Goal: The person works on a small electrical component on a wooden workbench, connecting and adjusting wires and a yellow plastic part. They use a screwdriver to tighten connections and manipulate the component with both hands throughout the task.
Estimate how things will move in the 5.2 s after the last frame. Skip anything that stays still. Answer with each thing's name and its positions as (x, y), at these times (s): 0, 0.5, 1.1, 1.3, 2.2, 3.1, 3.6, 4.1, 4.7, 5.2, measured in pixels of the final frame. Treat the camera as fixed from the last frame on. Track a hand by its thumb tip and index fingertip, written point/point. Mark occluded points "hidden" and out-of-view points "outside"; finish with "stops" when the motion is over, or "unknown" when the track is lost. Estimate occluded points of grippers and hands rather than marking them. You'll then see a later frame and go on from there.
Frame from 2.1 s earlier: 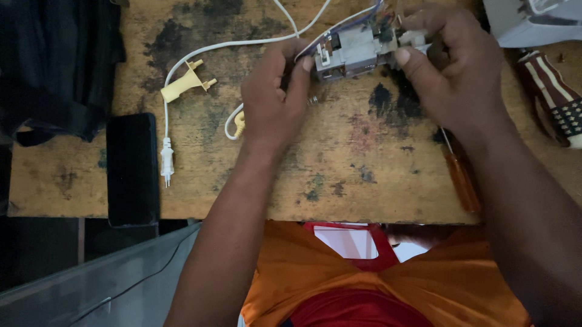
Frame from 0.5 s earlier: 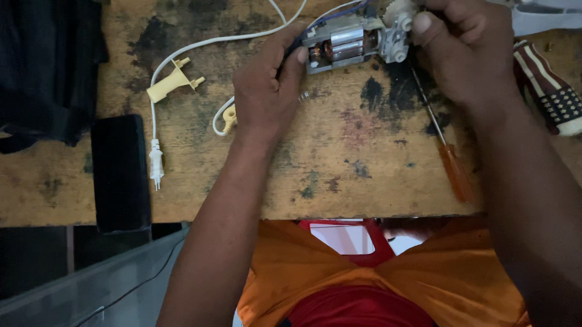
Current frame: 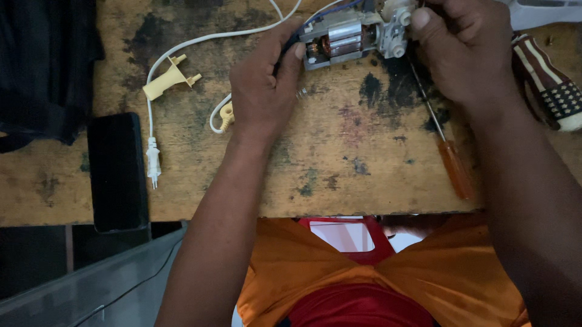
small electric motor with gears and wires: (353, 38) (352, 38) (356, 39) (358, 38) (360, 37) (356, 35) (362, 43) (361, 47) (360, 59) (358, 58)
left hand: (300, 49)/(295, 20) (300, 49)/(297, 20) (303, 50)/(303, 21) (309, 50)/(300, 7) (335, 39)/(306, 12) (322, 50)/(310, 36) (324, 66)/(311, 35) (308, 38)/(316, 46) (320, 48)/(322, 59) (322, 49)/(324, 50)
right hand: (418, 11)/outside (408, 18)/outside (431, 48)/(435, 24) (431, 46)/(431, 25) (430, 31)/(424, 15) (419, 41)/(427, 11) (420, 44)/(435, 13) (414, 59)/(423, 19) (426, 61)/(427, 30) (395, 53)/(389, 26)

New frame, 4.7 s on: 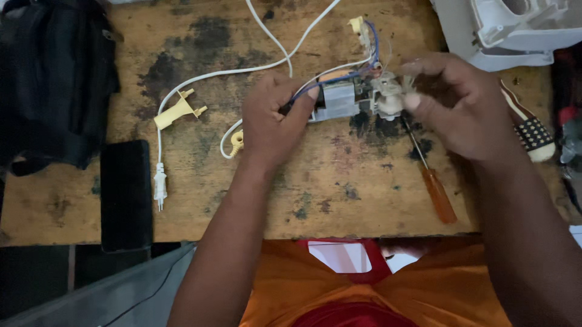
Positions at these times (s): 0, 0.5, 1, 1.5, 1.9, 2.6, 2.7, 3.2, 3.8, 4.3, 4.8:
left hand: (312, 89)/(314, 96) (313, 89)/(316, 89) (315, 90)/(317, 92) (314, 89)/(305, 106) (314, 93)/(312, 98) (315, 92)/(316, 96) (316, 91)/(318, 95) (315, 93)/(315, 93) (316, 92)/(316, 98) (318, 91)/(315, 106) (316, 91)/(318, 95)
right hand: (405, 100)/(404, 74) (378, 93)/(372, 70) (386, 81)/(372, 75) (372, 90)/(368, 76) (377, 80)/(367, 75) (377, 76)/(369, 72) (379, 77)/(366, 70) (381, 75)/(367, 74) (378, 80)/(365, 73) (375, 80)/(366, 83) (378, 69)/(371, 74)

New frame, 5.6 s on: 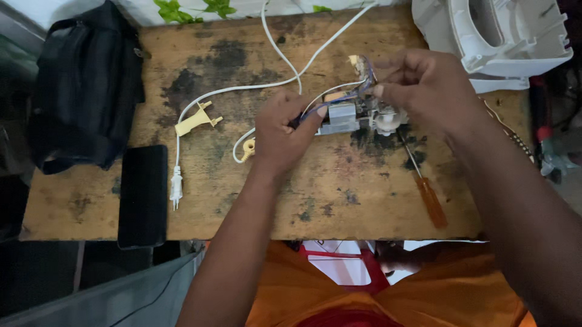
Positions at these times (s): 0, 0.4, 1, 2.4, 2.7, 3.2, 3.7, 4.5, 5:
small electric motor with gears and wires: (349, 116) (349, 116) (356, 111) (354, 110) (351, 111) (352, 110) (363, 113) (349, 112) (347, 112)
clear rotary switch with yellow knob: (362, 71) (374, 62) (393, 68) (416, 83) (411, 79) (402, 69) (400, 62) (390, 58) (383, 61)
left hand: (321, 109)/(316, 115) (322, 110)/(321, 104) (342, 132)/(344, 134) (339, 124)/(335, 78) (332, 129)/(324, 74) (335, 122)/(339, 91) (369, 99)/(365, 96) (315, 70)/(326, 70) (308, 91)/(312, 89)
right hand: (375, 91)/(371, 76) (385, 98)/(382, 37) (394, 104)/(397, 83) (408, 105)/(443, 80) (406, 101)/(419, 81) (400, 95)/(416, 71) (391, 85)/(407, 68) (393, 74)/(407, 51) (391, 82)/(400, 54)

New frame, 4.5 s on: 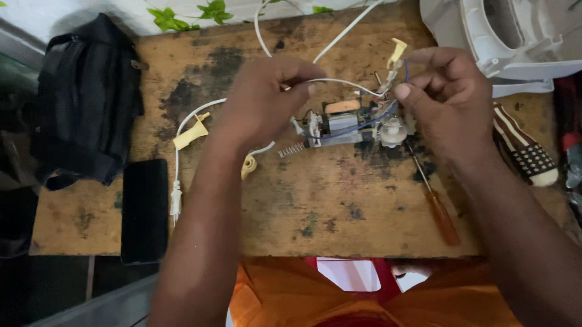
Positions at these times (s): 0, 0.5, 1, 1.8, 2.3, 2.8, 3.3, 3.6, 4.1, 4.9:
clear rotary switch with yellow knob: (394, 66) (387, 69) (375, 75) (385, 68) (394, 74) (390, 70) (386, 72) (382, 72) (377, 71) hidden
left hand: (311, 83)/(324, 82) (306, 104)/(311, 102) (304, 113)/(310, 105) (308, 121)/(317, 116) (312, 125)/(315, 118) (314, 125)/(318, 119) (315, 125)/(314, 127) (314, 126)/(314, 123) (316, 130)/(318, 113) (322, 133)/(321, 127)
right hand: (398, 83)/(413, 58) (396, 91)/(406, 61) (392, 99)/(393, 86) (395, 104)/(385, 80) (386, 103)/(392, 83) (393, 101)/(396, 68) (394, 105)/(398, 61) (395, 104)/(397, 63) (394, 81)/(379, 72) (381, 99)/(382, 100)

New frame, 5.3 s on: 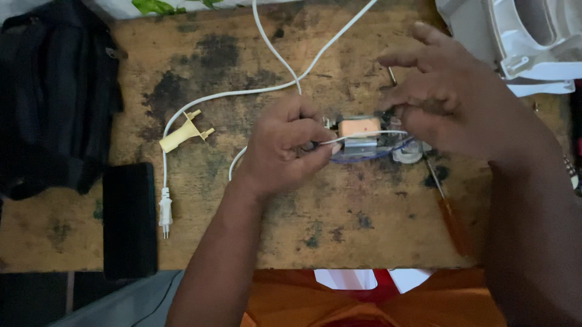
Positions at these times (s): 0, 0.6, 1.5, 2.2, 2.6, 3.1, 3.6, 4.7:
small electric motor with gears and wires: (366, 139) (368, 140) (369, 139) (368, 136) (368, 137) (370, 137) (371, 137) (375, 132)
clear rotary switch with yellow knob: hidden hidden hidden hidden (420, 96) hidden hidden (428, 84)
left hand: (333, 142)/(332, 139) (336, 144)/(334, 142) (336, 143)/(336, 139) (334, 141)/(334, 135) (335, 143)/(334, 136) (337, 142)/(335, 137) (336, 142)/(333, 135) (363, 126)/(351, 91)
right hand: (406, 116)/(382, 105) (391, 125)/(378, 113) (396, 119)/(378, 109) (403, 119)/(398, 111) (399, 129)/(390, 119) (399, 108)/(392, 94) (402, 109)/(397, 110) (432, 99)/(436, 67)

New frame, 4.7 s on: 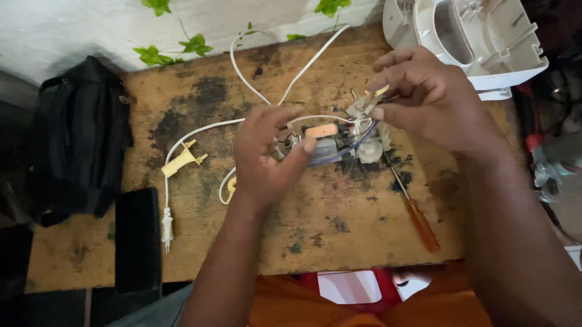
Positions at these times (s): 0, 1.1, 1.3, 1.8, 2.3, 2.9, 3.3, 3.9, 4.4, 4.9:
small electric motor with gears and wires: (329, 144) (346, 136) (340, 138) (336, 139) (334, 140) (339, 141) stops
clear rotary switch with yellow knob: (369, 103) (364, 94) (360, 93) (359, 96) (362, 96) (360, 96) (360, 93) (355, 92) (360, 91) (362, 85)
left hand: (312, 140)/(303, 113) (340, 89)/(351, 94) (333, 92)/(342, 83) (334, 100)/(338, 89) (330, 100)/(335, 93) (330, 102)/(333, 99) (330, 99)/(336, 93) (339, 101)/(340, 92) (339, 103)/(342, 82) (332, 98)/(339, 77)
right hand: (375, 114)/(372, 89) (381, 77)/(382, 82) (382, 77)/(382, 81) (378, 74)/(380, 80) (379, 70)/(382, 78) (379, 70)/(382, 80) (378, 67)/(381, 77) (372, 75)/(374, 77) (375, 67)/(378, 75) (384, 65)/(371, 68)

